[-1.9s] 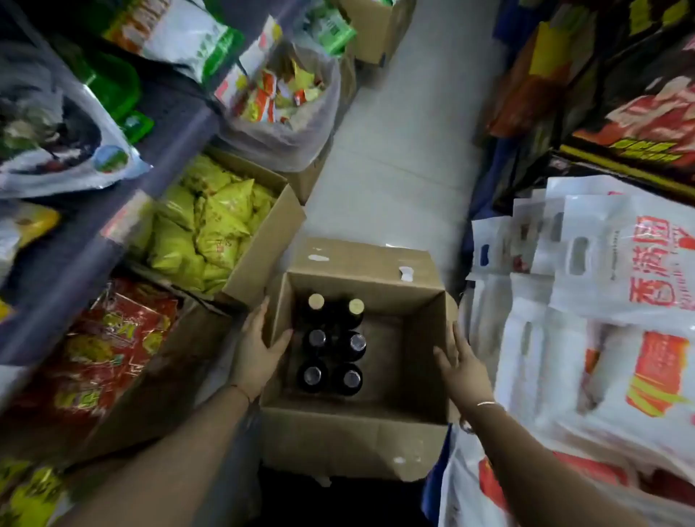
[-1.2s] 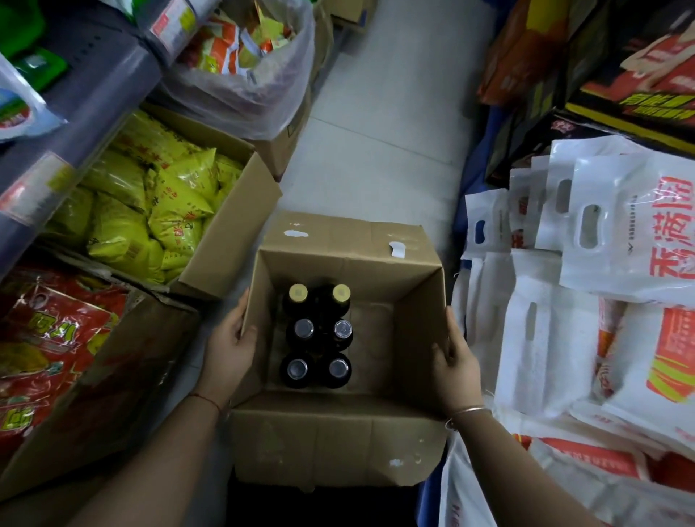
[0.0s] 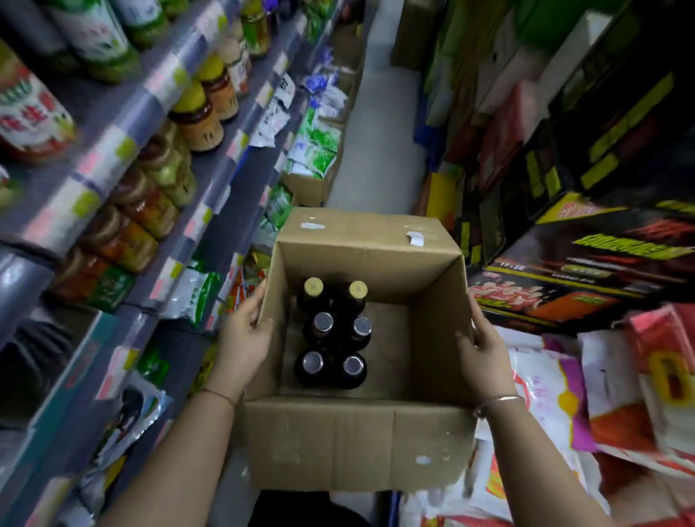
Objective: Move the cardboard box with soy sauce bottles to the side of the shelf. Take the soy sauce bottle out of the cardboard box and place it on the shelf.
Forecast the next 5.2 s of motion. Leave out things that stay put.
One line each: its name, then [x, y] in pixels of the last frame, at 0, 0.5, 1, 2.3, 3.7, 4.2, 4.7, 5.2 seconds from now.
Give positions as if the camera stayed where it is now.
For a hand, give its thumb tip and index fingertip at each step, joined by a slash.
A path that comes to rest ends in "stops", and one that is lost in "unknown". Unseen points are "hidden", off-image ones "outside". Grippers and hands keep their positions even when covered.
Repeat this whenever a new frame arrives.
open cardboard box: [364, 346] [388, 183] [404, 80] outside [406, 46] [402, 63] [401, 68] [401, 59]
soy sauce bottle with bright yellow label: [314, 366] [343, 189] [370, 80] outside [391, 45] [389, 63] [388, 67] [389, 60]
soy sauce bottle with bright yellow label: [351, 369] [376, 194] [396, 84] outside [403, 47] [400, 64] [399, 68] [400, 61]
soy sauce bottle with amber label: [320, 329] [351, 164] [376, 62] outside [394, 36] [391, 53] [389, 57] [390, 51]
soy sauce bottle with amber label: [358, 331] [382, 174] [401, 74] outside [405, 43] [401, 59] stops
gold-capped bottle with orange label: [314, 296] [345, 147] [369, 54] outside [391, 35] [388, 52] stops
gold-capped bottle with orange label: [355, 298] [381, 154] [399, 63] outside [404, 44] [400, 60] [400, 65] [399, 66]
left hand: [270, 319]/[266, 281] [309, 158]/[305, 131] [336, 68]/[333, 49] outside [377, 38]/[376, 32] [376, 55]/[375, 48] [376, 58]/[374, 50] [389, 59]/[386, 53]
right hand: [461, 337]/[467, 293] [470, 181]/[479, 146] [473, 75]/[479, 47] outside [435, 47]/[438, 38] [428, 67]/[429, 57] [427, 72]/[428, 63] [419, 64]/[419, 60]

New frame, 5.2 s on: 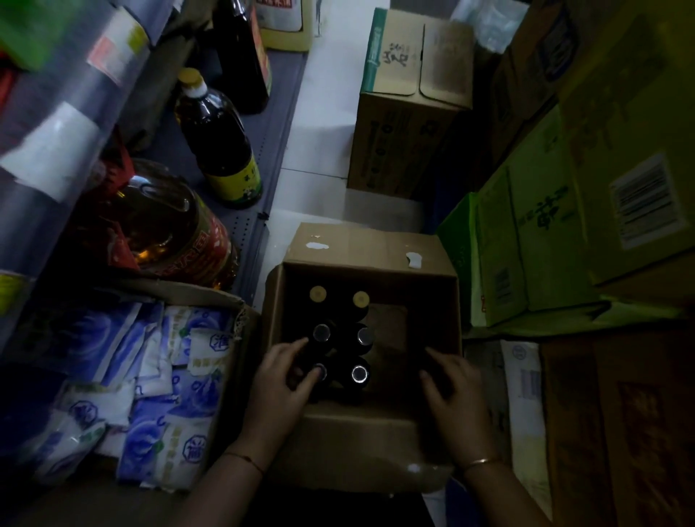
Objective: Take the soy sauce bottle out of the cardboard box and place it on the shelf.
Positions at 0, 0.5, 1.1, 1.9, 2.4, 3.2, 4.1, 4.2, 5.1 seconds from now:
soy sauce bottle with bright yellow label: [356, 376] [360, 377] [384, 375] hidden hidden hidden hidden hidden hidden
left hand: [317, 372]/[309, 336] [332, 383]/[330, 357] [344, 374]/[345, 345] unknown
right hand: [423, 378]/[423, 353] [357, 394]/[352, 361] [376, 385]/[378, 363] unknown

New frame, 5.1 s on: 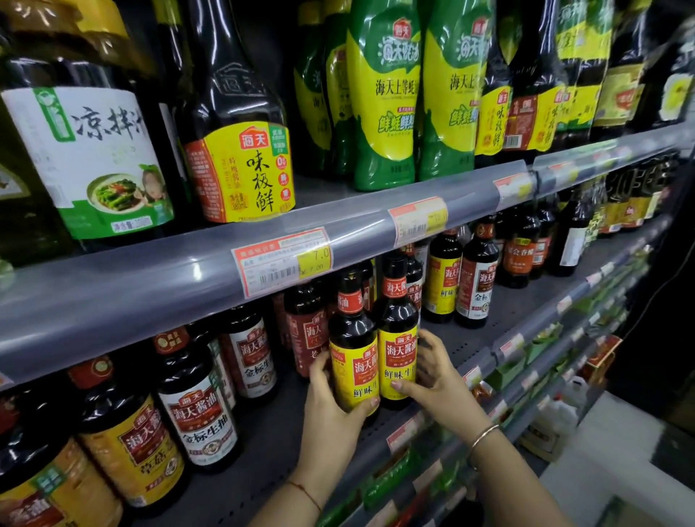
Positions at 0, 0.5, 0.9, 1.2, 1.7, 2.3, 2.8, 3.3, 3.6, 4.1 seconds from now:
soy sauce bottle with bright yellow label: [354, 348] [406, 314] [407, 313] [409, 312] [407, 318] stops
soy sauce bottle with bright yellow label: [396, 335] [444, 306] stops
left hand: [379, 401]/[337, 350] [425, 363]/[389, 315] [426, 363]/[392, 313] [422, 370]/[384, 309] outside outside outside outside outside outside
right hand: [394, 385]/[409, 331] [443, 352]/[452, 306] [443, 351]/[451, 305] [454, 359]/[466, 321] outside outside outside outside outside outside

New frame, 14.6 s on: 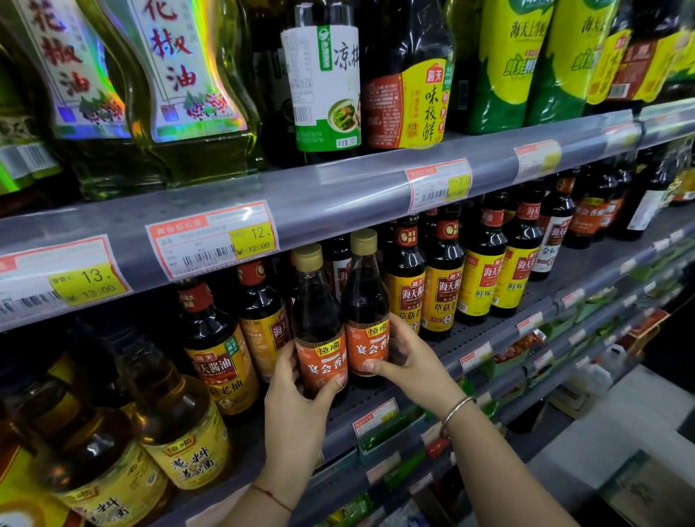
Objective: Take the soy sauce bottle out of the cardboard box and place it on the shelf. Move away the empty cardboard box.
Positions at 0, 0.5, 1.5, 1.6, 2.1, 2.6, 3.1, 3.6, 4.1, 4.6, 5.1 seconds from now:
open cardboard box: outside outside outside outside outside outside outside [591, 509] [668, 394] outside outside
gold-capped bottle with orange label: [319, 328] [319, 329] [339, 356] [341, 358] hidden hidden hidden hidden hidden hidden hidden
gold-capped bottle with orange label: [366, 312] [366, 312] [357, 359] [357, 359] hidden hidden hidden hidden hidden hidden hidden
left hand: [345, 378]/[301, 334] [335, 384]/[293, 336] outside/[523, 521] outside outside outside outside outside/[486, 518] [529, 435]/[539, 423] [588, 382]/[591, 373] [612, 384]/[618, 379]
right hand: [364, 366]/[375, 315] [364, 365]/[377, 312] outside outside outside outside outside outside outside outside outside

